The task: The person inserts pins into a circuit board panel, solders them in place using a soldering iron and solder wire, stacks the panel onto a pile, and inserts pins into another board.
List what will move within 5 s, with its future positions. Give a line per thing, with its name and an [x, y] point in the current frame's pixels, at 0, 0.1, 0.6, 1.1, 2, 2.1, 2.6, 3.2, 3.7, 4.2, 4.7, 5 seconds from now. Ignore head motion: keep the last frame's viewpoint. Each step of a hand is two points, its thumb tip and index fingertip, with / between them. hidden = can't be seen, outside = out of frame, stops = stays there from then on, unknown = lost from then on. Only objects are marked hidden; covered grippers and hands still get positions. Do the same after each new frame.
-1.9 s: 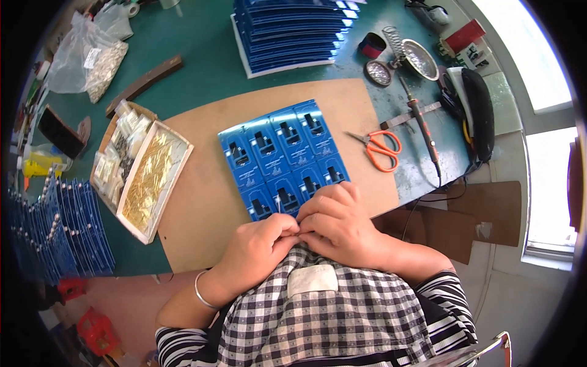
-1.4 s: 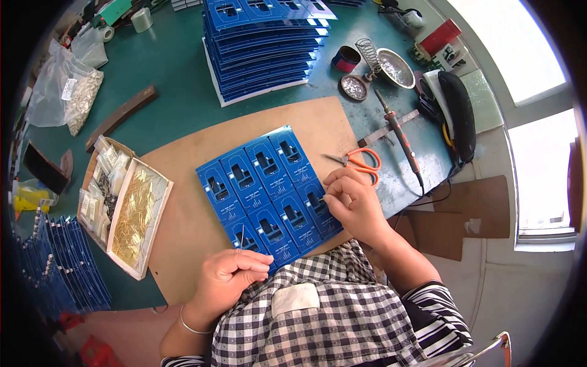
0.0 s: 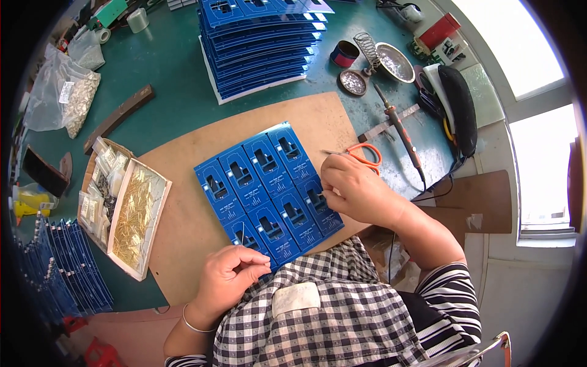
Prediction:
blue circuit board panel: [268, 196] [268, 196] [267, 196] [267, 196] [263, 185] [255, 184] [251, 182] [256, 184] [254, 187] stops
thin solder wire: [243, 234] [243, 234] [242, 235] [242, 233] [230, 215] [229, 219] [257, 222] [213, 231] [218, 225] stops
left hand: [267, 267]/[263, 260] [267, 267]/[263, 261] [266, 267]/[263, 261] [266, 266]/[261, 260] [260, 251]/[246, 234] [261, 253]/[246, 236] [279, 258]/[268, 243] [246, 252]/[241, 251] [233, 239]/[233, 236] unknown
right hand: [329, 191]/[330, 186] [327, 192]/[328, 187] [325, 194]/[324, 188] [325, 213]/[322, 192] [323, 221]/[323, 177] [322, 211]/[312, 175] [284, 254]/[282, 249] [323, 193]/[324, 192] [319, 198]/[320, 193] [318, 198]/[318, 194] stops

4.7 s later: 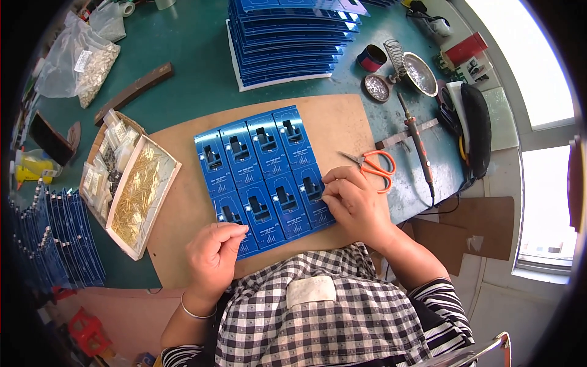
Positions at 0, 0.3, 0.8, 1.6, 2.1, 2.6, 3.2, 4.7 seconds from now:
thin solder wire: [225, 215] [224, 214] [224, 215] [226, 214] [226, 215] [232, 217] [241, 220] hidden
left hand: [241, 232]/[240, 230] [242, 232]/[240, 229] [242, 232]/[241, 229] [243, 232]/[241, 230] [244, 232]/[242, 230] [245, 237]/[241, 229] [271, 257]/[252, 250] [143, 225]/[137, 205]
right hand: [327, 200]/[328, 194] [325, 200]/[325, 196] [327, 201]/[323, 190] [329, 200]/[325, 190] [329, 204]/[323, 195] [324, 233]/[321, 199] [274, 249]/[269, 242] [313, 209]/[315, 204]

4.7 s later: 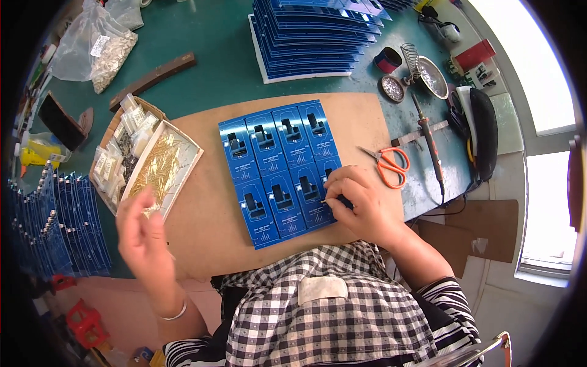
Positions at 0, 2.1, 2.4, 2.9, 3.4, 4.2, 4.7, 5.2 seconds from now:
thin solder wire: hidden hidden hidden hidden hidden hidden [228, 207] [248, 203]
left hand: [160, 212]/[155, 191] [135, 196]/[135, 187] [146, 202]/[150, 193] [156, 203]/[158, 198] [154, 205]/[159, 196] [150, 193]/[147, 187] [255, 241]/[258, 229] [267, 234]/[272, 222]
right hand: [332, 201]/[335, 196] [333, 214]/[325, 191] [322, 228]/[319, 190] [328, 223]/[324, 186] [327, 222]/[321, 187] [330, 217]/[323, 187] [296, 239]/[283, 219] [292, 233]/[286, 227]

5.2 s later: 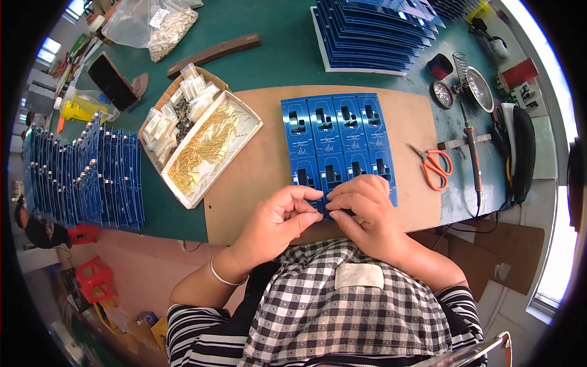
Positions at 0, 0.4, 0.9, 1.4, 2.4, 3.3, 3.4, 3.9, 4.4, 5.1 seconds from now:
thin solder wire: [299, 179] [299, 180] [300, 182] [309, 187] [275, 175] [228, 205] [223, 208] hidden hidden hidden
left hand: [312, 211]/[318, 200] [307, 207]/[313, 205] [317, 219]/[316, 202] [320, 220]/[320, 204] [296, 207]/[295, 205] [256, 187]/[260, 165] [188, 169]/[191, 141] [167, 172]/[164, 155] [186, 172]/[184, 163] [187, 165]/[186, 163]
right hand: [335, 215]/[332, 207] [335, 217]/[333, 208] [331, 217]/[329, 209] [342, 212]/[346, 208] [341, 198]/[339, 192] [377, 191]/[381, 190] [378, 188]/[381, 186] [364, 191]/[367, 188] [340, 197]/[340, 194] [327, 196]/[325, 191]

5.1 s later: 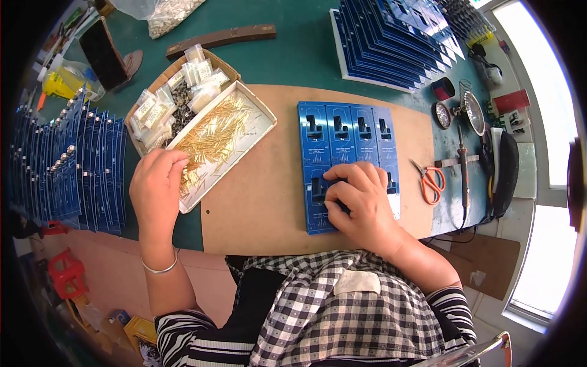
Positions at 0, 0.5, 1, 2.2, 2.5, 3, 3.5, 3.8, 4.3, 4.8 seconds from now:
left hand: [180, 160]/[178, 158] [181, 160]/[179, 154] [193, 161]/[191, 155] [221, 171]/[221, 167] [191, 162]/[189, 148] [287, 216]/[288, 195] [290, 217]/[294, 193] [289, 214]/[294, 192] [284, 205]/[286, 186] [286, 188]/[282, 174]
right hand: [332, 205]/[332, 200] [326, 205]/[322, 196] [327, 232]/[331, 199] [359, 190]/[364, 186] [358, 198]/[357, 193] [354, 199]/[346, 178] [354, 200]/[346, 180] [346, 213]/[333, 194] [346, 226]/[346, 202] [337, 218]/[342, 195]

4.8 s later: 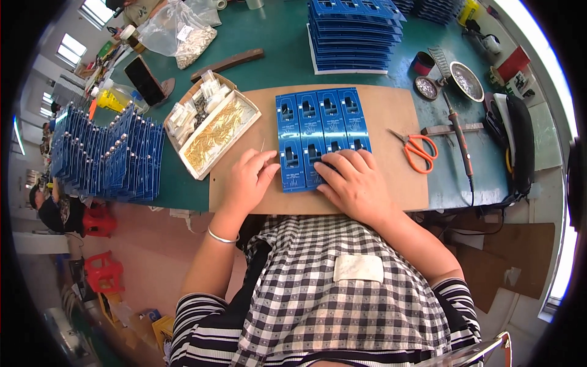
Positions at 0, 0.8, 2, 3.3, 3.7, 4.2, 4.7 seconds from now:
blue circuit board panel: [323, 137] [339, 147] stops
grey and orange soldering iron: [460, 138] [460, 138] [474, 136] [375, 149] [371, 147] [368, 144] [382, 131]
thin solder wire: [262, 145] [285, 156] [283, 120] [298, 132] stops
left hand: [276, 165]/[273, 154] [297, 183]/[292, 167] [269, 122]/[270, 120] [285, 143]/[282, 138] stops
right hand: [322, 189]/[319, 165] [378, 176]/[390, 145] [486, 160]/[479, 157] [358, 157]/[366, 142] [352, 156]/[361, 139] [348, 154]/[358, 137] [364, 138]/[371, 124]

